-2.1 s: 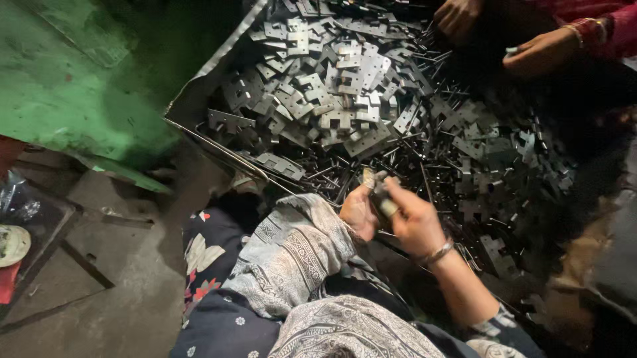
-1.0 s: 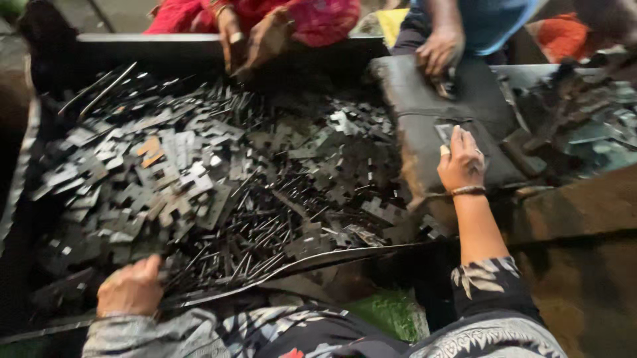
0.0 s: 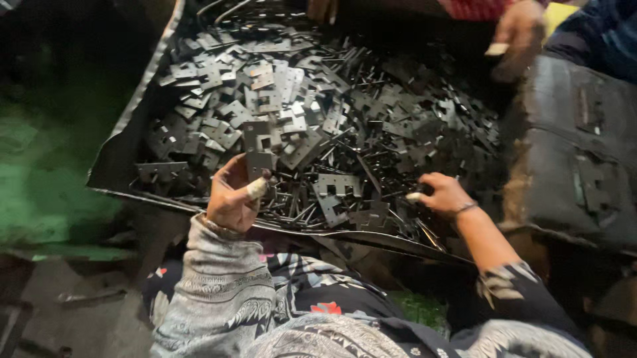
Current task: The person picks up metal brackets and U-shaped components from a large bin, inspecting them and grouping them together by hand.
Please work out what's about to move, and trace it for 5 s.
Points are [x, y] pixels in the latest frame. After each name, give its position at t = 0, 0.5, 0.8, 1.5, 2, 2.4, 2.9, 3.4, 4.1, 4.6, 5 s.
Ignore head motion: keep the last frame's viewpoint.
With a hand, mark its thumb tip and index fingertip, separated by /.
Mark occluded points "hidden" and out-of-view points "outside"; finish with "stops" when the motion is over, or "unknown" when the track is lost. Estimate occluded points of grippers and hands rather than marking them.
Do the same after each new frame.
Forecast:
notched steel hinge leaf: [259, 149] [283, 178] [284, 184] [354, 190] [624, 166] [593, 182] [593, 182] hidden hidden hidden hidden
notched steel hinge leaf: hidden [431, 182] [423, 182] [358, 186] [626, 167] [605, 185] [605, 185] hidden hidden hidden hidden
notched steel hinge leaf: hidden hidden hidden hidden hidden [287, 172] [307, 192] [301, 203] [309, 190] [323, 171] [628, 184]
notched steel hinge leaf: hidden hidden hidden hidden hidden hidden [428, 196] [431, 189] [391, 177] [379, 188] [635, 186]
left hand: [266, 175]/[262, 146] [281, 177]/[284, 173] [284, 184]/[284, 179] [327, 177]/[354, 180] [336, 206]/[318, 182] [287, 173]/[294, 156] [310, 202]/[302, 193] [299, 226]/[294, 210] [317, 195]/[324, 178] [329, 180]/[324, 159] [282, 169]/[266, 140]
right hand: [416, 196]/[420, 181] [438, 197]/[444, 172] [427, 198]/[434, 172] [356, 223]/[354, 193] [603, 178]/[623, 159] [445, 220]/[457, 205] [432, 202]/[431, 190] [434, 183]/[427, 175] [395, 189]/[398, 160] [396, 196]/[386, 177] [613, 201]/[633, 179]

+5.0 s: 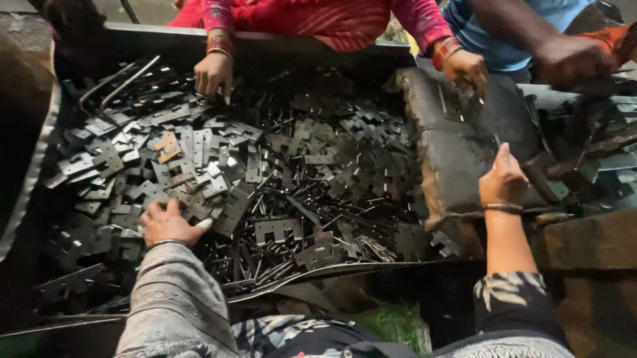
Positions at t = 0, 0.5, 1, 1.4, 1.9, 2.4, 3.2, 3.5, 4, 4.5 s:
notched steel hinge leaf: [498, 149] [471, 157] hidden hidden hidden hidden hidden hidden hidden hidden
notched steel hinge leaf: [503, 149] [481, 156] hidden hidden hidden hidden hidden hidden hidden hidden
notched steel hinge leaf: hidden [225, 253] [107, 277] [178, 267] [199, 260] [239, 248] [462, 170] stops
notched steel hinge leaf: hidden hidden [329, 206] [304, 192] [311, 231] [250, 252] [471, 170] stops
notched steel hinge leaf: hidden hidden hidden hidden hidden hidden hidden hidden [162, 216] [239, 235]
notched steel hinge leaf: hidden hidden hidden hidden hidden hidden hidden [272, 210] [319, 216] [336, 213]
left hand: [206, 225]/[179, 200] [222, 250]/[228, 233] [125, 231]/[130, 222] [216, 257]/[215, 254] [219, 235]/[222, 219] [253, 239]/[260, 226] [218, 231]/[218, 214] [198, 237]/[190, 222] [191, 221]/[193, 207] [239, 242]/[226, 228]
right hand: [493, 165]/[500, 144] [348, 243]/[344, 218] [346, 202]/[339, 190] [327, 178]/[325, 169] [332, 222]/[322, 217] [279, 254]/[265, 229] [325, 213]/[316, 193] [287, 223]/[278, 199] [327, 218]/[321, 193] [340, 201]/[325, 185]

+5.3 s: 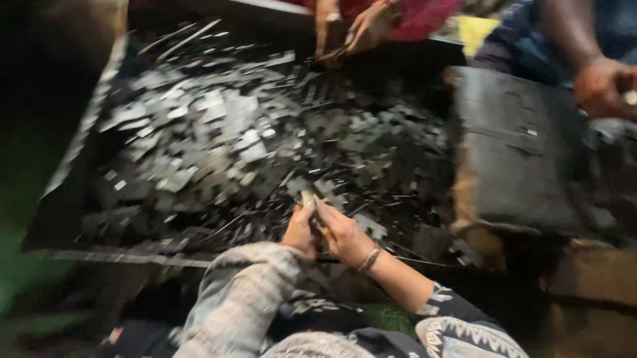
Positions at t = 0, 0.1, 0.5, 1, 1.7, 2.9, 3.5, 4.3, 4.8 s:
notched steel hinge leaf: [311, 209] [325, 195] [501, 151] [494, 175] [494, 175] hidden hidden hidden hidden
notched steel hinge leaf: [318, 214] [335, 192] [506, 151] [504, 174] [504, 174] hidden hidden hidden hidden
notched steel hinge leaf: hidden hidden hidden [202, 174] [255, 199] [497, 153] [503, 178] hidden hidden
notched steel hinge leaf: hidden hidden hidden [314, 190] [370, 178] [505, 154] [514, 178] hidden hidden
notched steel hinge leaf: hidden hidden hidden hidden hidden hidden [245, 196] [242, 203] [270, 241]
left hand: [308, 205]/[318, 202] [315, 205]/[318, 198] [293, 191]/[288, 174] [225, 185]/[216, 174] [268, 207]/[270, 201] [270, 192]/[271, 187] [250, 200]/[253, 193] [258, 208]/[255, 198] [271, 215]/[279, 205]
right hand: [326, 224]/[319, 194] [347, 209]/[343, 183] [506, 163]/[513, 143] [318, 203]/[314, 181] [373, 181]/[367, 167] [473, 174]/[476, 155] [360, 231]/[352, 210] [385, 203]/[381, 199] [344, 216]/[335, 182]

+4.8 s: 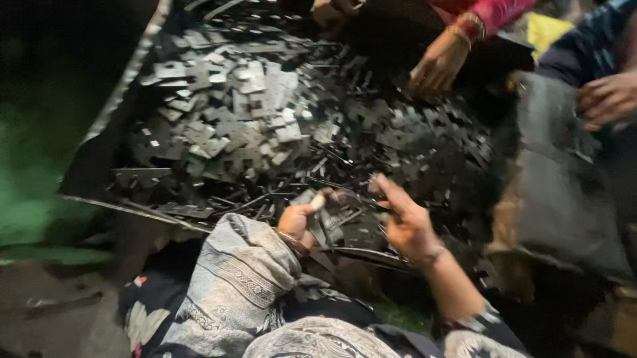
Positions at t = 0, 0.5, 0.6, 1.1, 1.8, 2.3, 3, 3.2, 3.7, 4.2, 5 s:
notched steel hinge leaf: [322, 221] [305, 207] [317, 202] [604, 193] [588, 213] [574, 228] hidden hidden hidden hidden hidden
notched steel hinge leaf: hidden hidden hidden hidden [270, 152] [300, 175] [307, 180] [295, 176] [299, 193] [389, 193] hidden
steel hinge pin: hidden hidden hidden hidden hidden [386, 210] [380, 225] [393, 227] [395, 186] hidden hidden
left hand: [317, 195]/[327, 187] [303, 194]/[328, 198] [309, 195]/[331, 201] [257, 156]/[256, 134] [238, 154]/[229, 138] [309, 171]/[309, 163] [308, 184]/[306, 185] [299, 178]/[299, 178] [302, 180]/[310, 176] [360, 229]/[362, 200] [246, 239]/[253, 226]
right hand: [391, 212]/[391, 177] [336, 247]/[318, 211] [337, 236]/[327, 205] [578, 208]/[597, 184] [407, 189]/[406, 166] [405, 217]/[401, 207] [385, 232]/[384, 223] [402, 232]/[401, 223] [394, 207]/[396, 186] [409, 210]/[400, 188] [326, 151]/[330, 144]

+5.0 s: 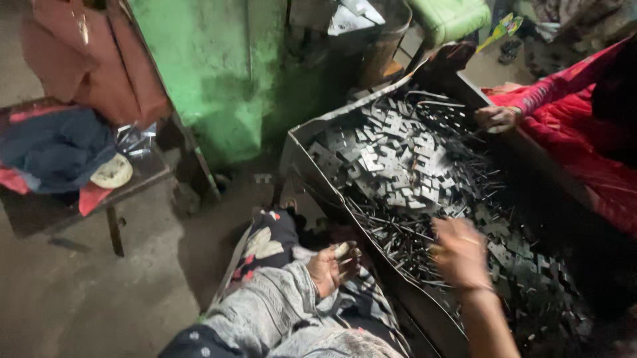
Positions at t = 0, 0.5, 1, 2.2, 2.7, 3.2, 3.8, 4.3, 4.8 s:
U-shaped metal tongs: hidden [328, 181] [398, 194] [453, 218] [420, 244] [451, 251] [466, 259] [452, 292] [457, 271]
left hand: [341, 251]/[351, 246] [311, 240]/[323, 240] [307, 233]/[320, 233] [313, 238]/[328, 237] [307, 237]/[321, 235] [303, 233]/[318, 232] [306, 230]/[319, 227] [333, 230]/[342, 222] [407, 262]/[423, 230]
right hand: [445, 234]/[449, 232] [318, 193]/[311, 172] [390, 207]/[406, 177] [436, 237]/[446, 240] [405, 281]/[431, 261] [439, 270]/[468, 250] [463, 293]/[480, 278] [450, 338]/[478, 308] [447, 309]/[468, 301]

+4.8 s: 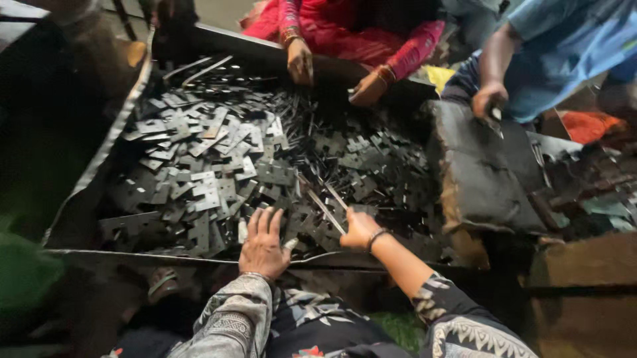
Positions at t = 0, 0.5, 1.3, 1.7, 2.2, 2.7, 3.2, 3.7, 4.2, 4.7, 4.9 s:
U-shaped metal tongs: [326, 204] [410, 183] [410, 194] [383, 219] [433, 198] [408, 173] [396, 207] [359, 205] [414, 208] [399, 173] [413, 214]
left hand: [290, 241]/[276, 206] [296, 238]/[275, 206] [303, 235]/[282, 206] [307, 233]/[285, 204] [300, 237]/[284, 205] [299, 238]/[282, 208] [302, 238]/[281, 211] [297, 243]/[282, 212] [302, 232]/[283, 207] stops
right hand: [345, 233]/[351, 211] [397, 207]/[409, 199] [404, 205]/[415, 209] [398, 248]/[404, 231] [431, 221]/[440, 218] [401, 171]/[405, 165] [391, 206]/[394, 197] [344, 215]/[347, 196] [414, 210]/[418, 203] [400, 177]/[404, 165] [410, 215]/[416, 206]

